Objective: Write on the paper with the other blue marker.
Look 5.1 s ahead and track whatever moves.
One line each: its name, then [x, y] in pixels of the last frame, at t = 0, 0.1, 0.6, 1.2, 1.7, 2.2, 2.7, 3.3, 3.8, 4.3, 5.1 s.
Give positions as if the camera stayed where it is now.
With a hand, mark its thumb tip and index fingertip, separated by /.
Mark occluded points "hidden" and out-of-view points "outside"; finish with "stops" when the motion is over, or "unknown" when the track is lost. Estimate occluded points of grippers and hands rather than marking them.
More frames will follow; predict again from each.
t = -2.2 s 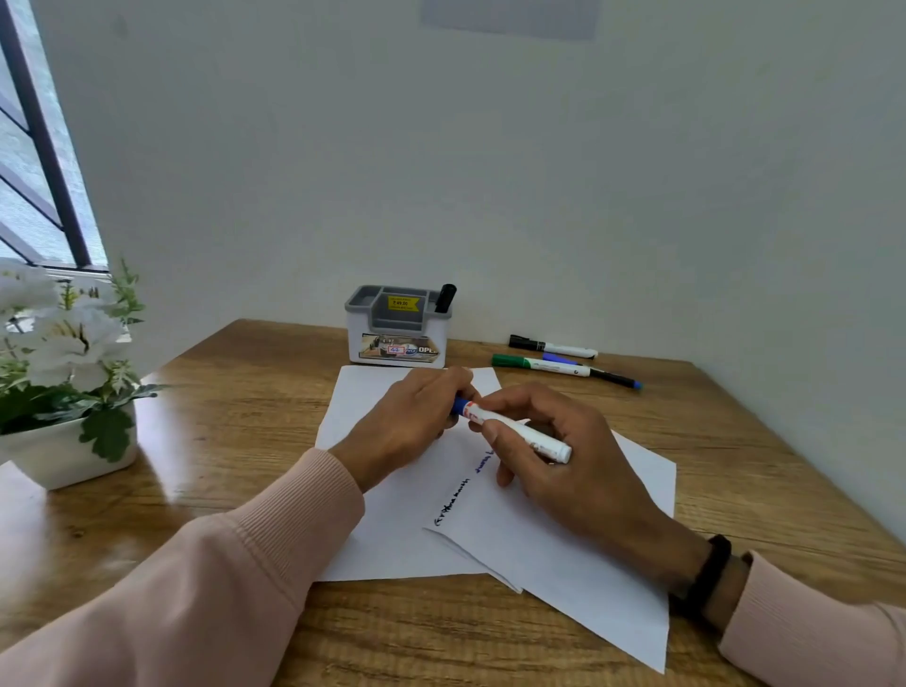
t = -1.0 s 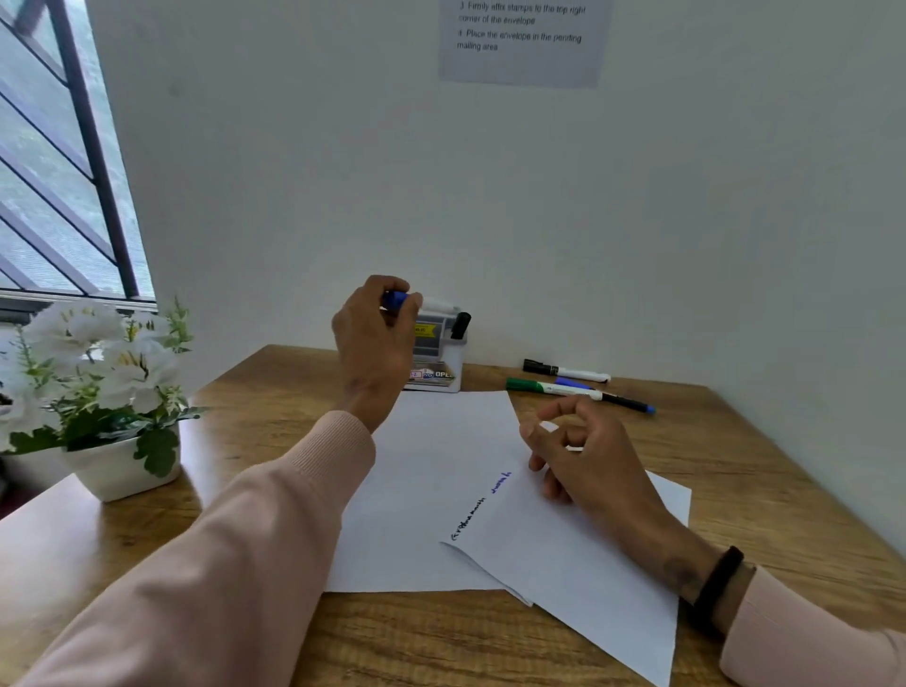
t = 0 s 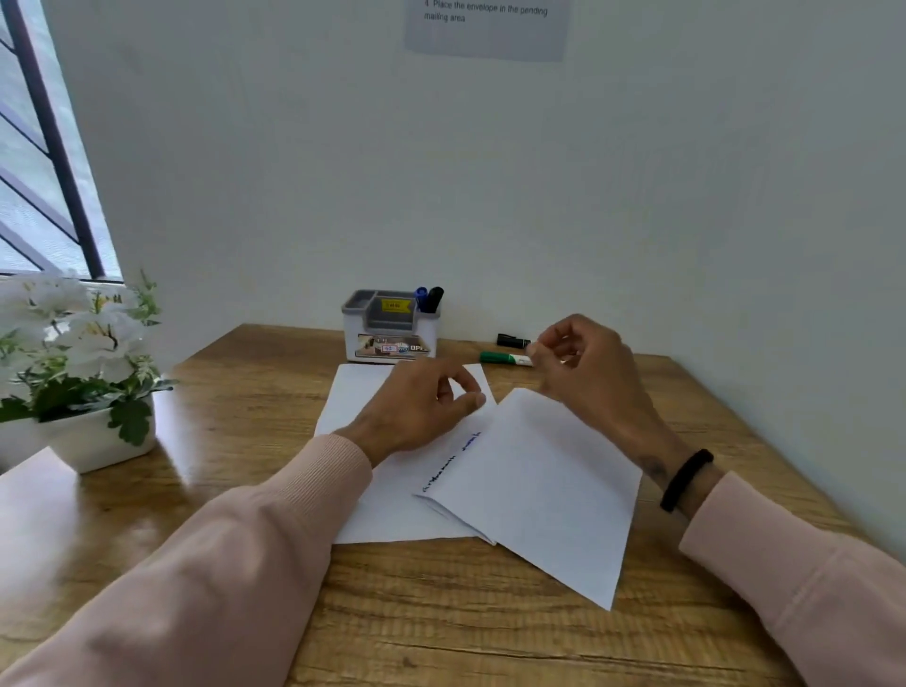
thin blue marker with black barrel: [554, 353] [554, 353] [581, 357] [517, 348] [538, 378] [528, 392] [482, 429] [454, 422] [451, 431] [444, 434] [442, 432]
small blue marker cap: [539, 348] [539, 348] [539, 348] [499, 352] [518, 383] [435, 364] [437, 415] stops
left hand: [481, 389]/[476, 385] [470, 379]/[466, 382] [471, 383]/[467, 380] [482, 354]/[484, 367] [504, 381]/[501, 400] [429, 374]/[440, 372] [479, 469]/[495, 428] [464, 440]/[488, 435] [473, 444]/[489, 433] stops
right hand: [532, 343]/[540, 343] [552, 351]/[553, 341] [613, 370]/[604, 365] [553, 327]/[539, 321] [514, 360]/[505, 386] [515, 382]/[518, 385] [502, 446]/[499, 436] [491, 438]/[494, 446] [488, 442]/[492, 450] [489, 446]/[491, 454] [489, 438]/[494, 447]

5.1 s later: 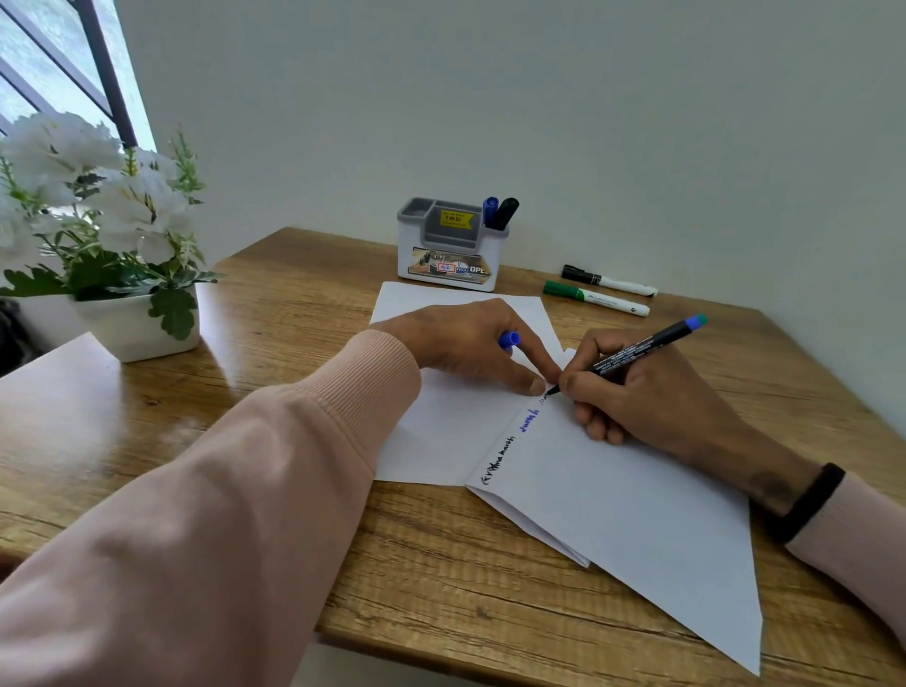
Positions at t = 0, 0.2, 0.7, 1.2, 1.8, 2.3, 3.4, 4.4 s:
thin blue marker with black barrel: [627, 356] [627, 356] [630, 353] [681, 329] [676, 335] [641, 338] [625, 314] [499, 170]
small blue marker cap: [508, 340] [508, 339] [508, 339] [508, 337] [520, 297] [530, 293] [573, 288] [491, 135]
left hand: [547, 386]/[563, 373] [549, 383]/[564, 371] [548, 382]/[564, 369] [547, 382]/[562, 366] [550, 305]/[546, 316] [539, 275]/[546, 293] [584, 254]/[591, 293] [500, 127]/[490, 142]
right hand: [566, 377]/[572, 388] [566, 376]/[572, 388] [570, 371]/[573, 383] [606, 337]/[609, 346] [634, 315]/[635, 326] [660, 308]/[605, 304] [645, 270]/[624, 371] [598, 295]/[605, 356]

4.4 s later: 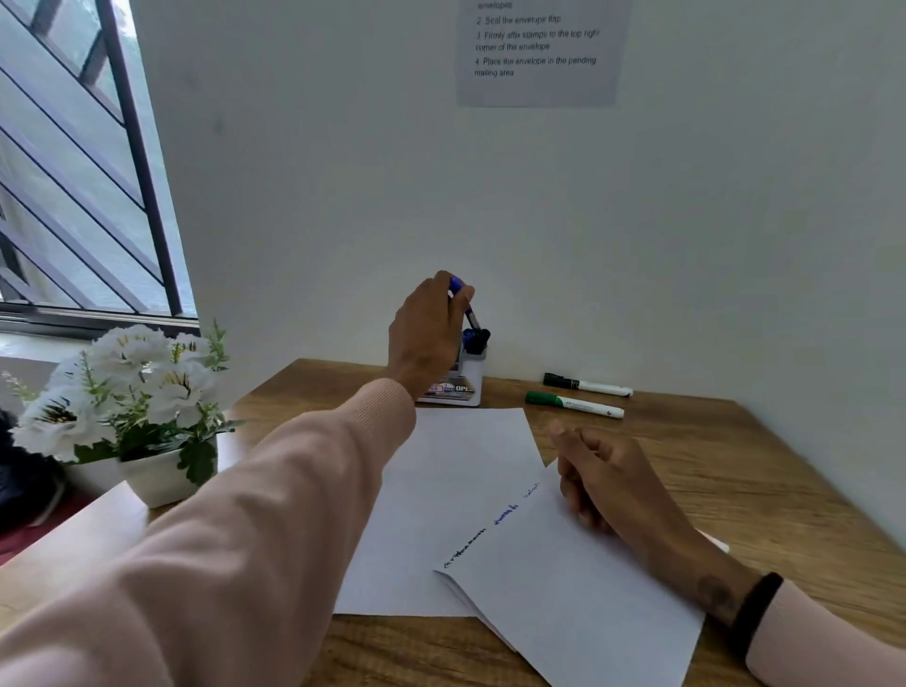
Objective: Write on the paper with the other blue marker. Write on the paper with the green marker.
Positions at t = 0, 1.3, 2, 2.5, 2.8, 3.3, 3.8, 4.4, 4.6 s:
thin blue marker with black barrel: [469, 310] [483, 334] stops
small blue marker cap: [457, 288] [488, 325] stops
green marker with white barrel: [575, 405] [564, 402] [552, 439] [567, 436] [585, 442] [629, 399] [623, 459] [596, 441] [599, 443]
green marker cap: [542, 398] [542, 398] [511, 420] [508, 408] [455, 390] hidden hidden hidden hidden
left hand: [462, 284]/[457, 292] [494, 417]/[489, 421] [541, 401]/[534, 460] [522, 376]/[501, 433] [454, 365]/[479, 381] [539, 499]/[539, 458] [535, 501]/[544, 468] stops
right hand: [553, 418]/[567, 472] [576, 403]/[571, 395] [538, 432]/[535, 428] [534, 425]/[538, 431] [586, 412]/[568, 396] [581, 398]/[589, 395] [561, 463]/[556, 470] [550, 476]/[551, 476] [553, 479]/[553, 479]

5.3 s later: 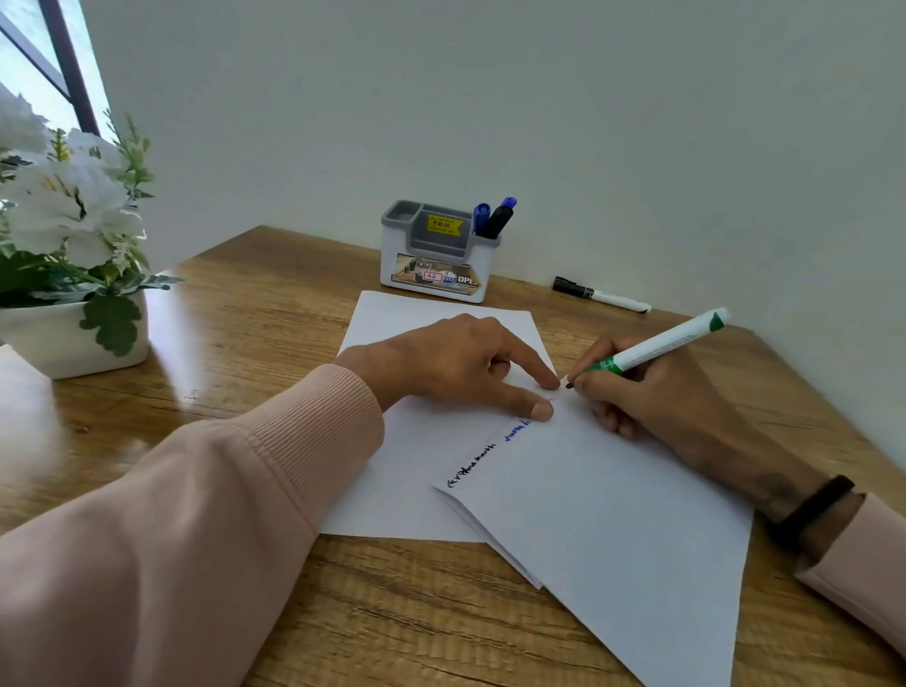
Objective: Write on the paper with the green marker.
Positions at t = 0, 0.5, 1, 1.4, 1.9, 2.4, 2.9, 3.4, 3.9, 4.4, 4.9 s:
green marker with white barrel: [650, 348] [650, 353] [637, 352] [636, 353] [633, 353] [641, 356] [631, 353] [636, 352] [633, 352] [637, 350] [647, 344]
right hand: [573, 382]/[576, 386] [571, 379]/[580, 374] [579, 370]/[578, 385] [578, 370]/[580, 386] [575, 375]/[579, 390] [583, 380]/[586, 385] [579, 378]/[583, 387] [580, 371]/[587, 385] [583, 367]/[588, 385] [586, 366]/[592, 382] [591, 360]/[603, 378]

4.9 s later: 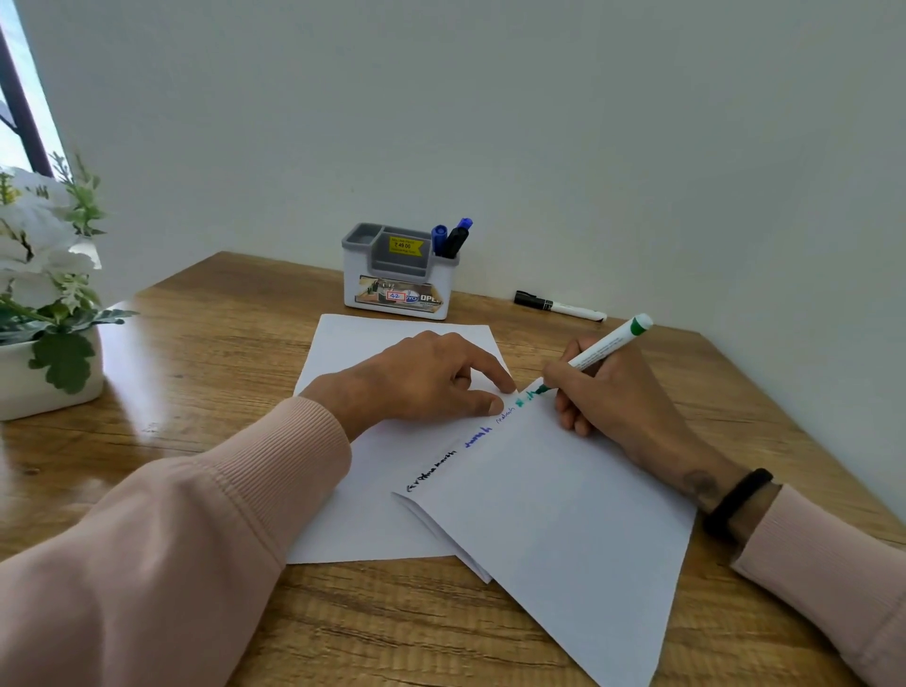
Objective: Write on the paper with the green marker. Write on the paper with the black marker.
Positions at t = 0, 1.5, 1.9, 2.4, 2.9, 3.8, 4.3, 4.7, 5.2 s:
green marker with white barrel: [596, 353] [605, 350] [587, 362] [559, 387] [550, 379] [479, 329] [429, 196] [421, 239] [422, 245]
green marker cap: hidden [472, 349] [482, 328] [469, 338] [497, 331] [474, 259] [445, 156] [429, 220] [427, 233]
left hand: [506, 396]/[516, 384] [477, 373]/[522, 311] [498, 343]/[522, 320] [487, 305]/[491, 317] [501, 303]/[490, 317] [489, 250]/[471, 241] [386, 266]/[381, 263] [396, 270]/[389, 267] [413, 285]/[408, 282]
right hand: [547, 370]/[558, 387] [615, 319]/[564, 335] [598, 326]/[546, 344] [555, 355]/[521, 350] [538, 356]/[512, 341] [461, 305]/[492, 277] [432, 169]/[430, 120] [423, 227]/[419, 200] [567, 236]/[558, 223]

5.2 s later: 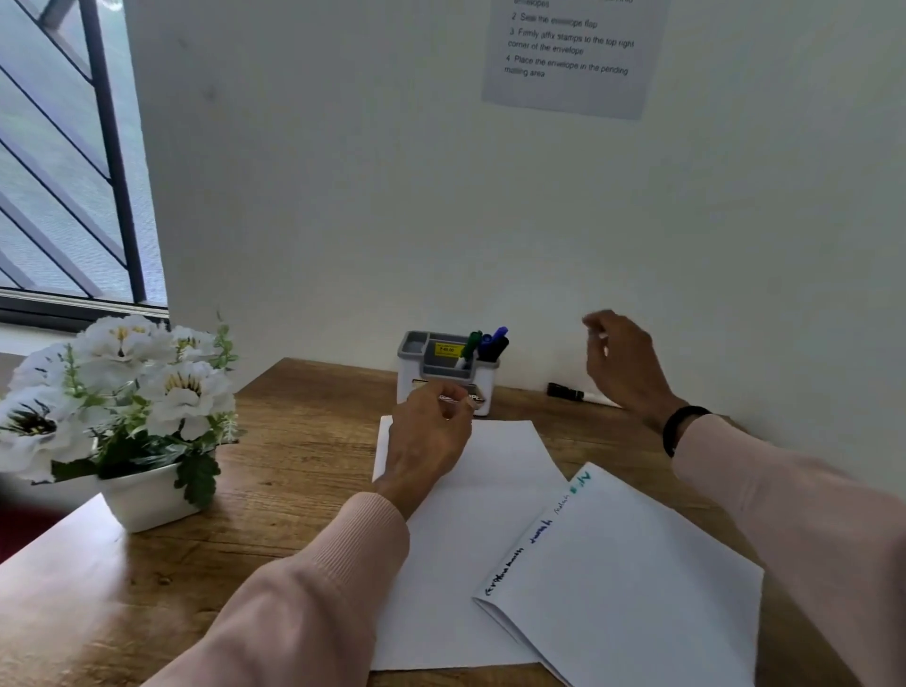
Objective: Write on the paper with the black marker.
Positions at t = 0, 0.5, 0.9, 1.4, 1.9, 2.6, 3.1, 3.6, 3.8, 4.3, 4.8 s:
black marker with white barrel: [590, 397] [602, 406] [628, 446] [715, 493] [699, 493] [681, 498] [674, 468] [644, 499] [649, 515] [703, 537] [643, 588]
black marker cap: [562, 391] [568, 396] [550, 414] [590, 462] [585, 470] [579, 487] [571, 439] [575, 462] [560, 470] [493, 458] [498, 506]
left hand: [467, 392]/[461, 387] [494, 421]/[493, 413] [546, 429]/[552, 384] [599, 462]/[600, 465] [596, 474]/[594, 482] [594, 493]/[575, 491] [576, 442]/[563, 434] [559, 460]/[561, 461] [558, 471]/[547, 477] [520, 492]/[522, 486] [516, 567]/[539, 535]
right hand: [596, 339]/[586, 327] [598, 405]/[594, 394] [583, 421]/[576, 415] [599, 422]/[607, 454] [597, 432]/[591, 459] [593, 458]/[586, 481] [625, 398]/[667, 356] [582, 466]/[602, 481] [580, 480]/[624, 499] [623, 444]/[597, 416] [599, 481]/[564, 501]

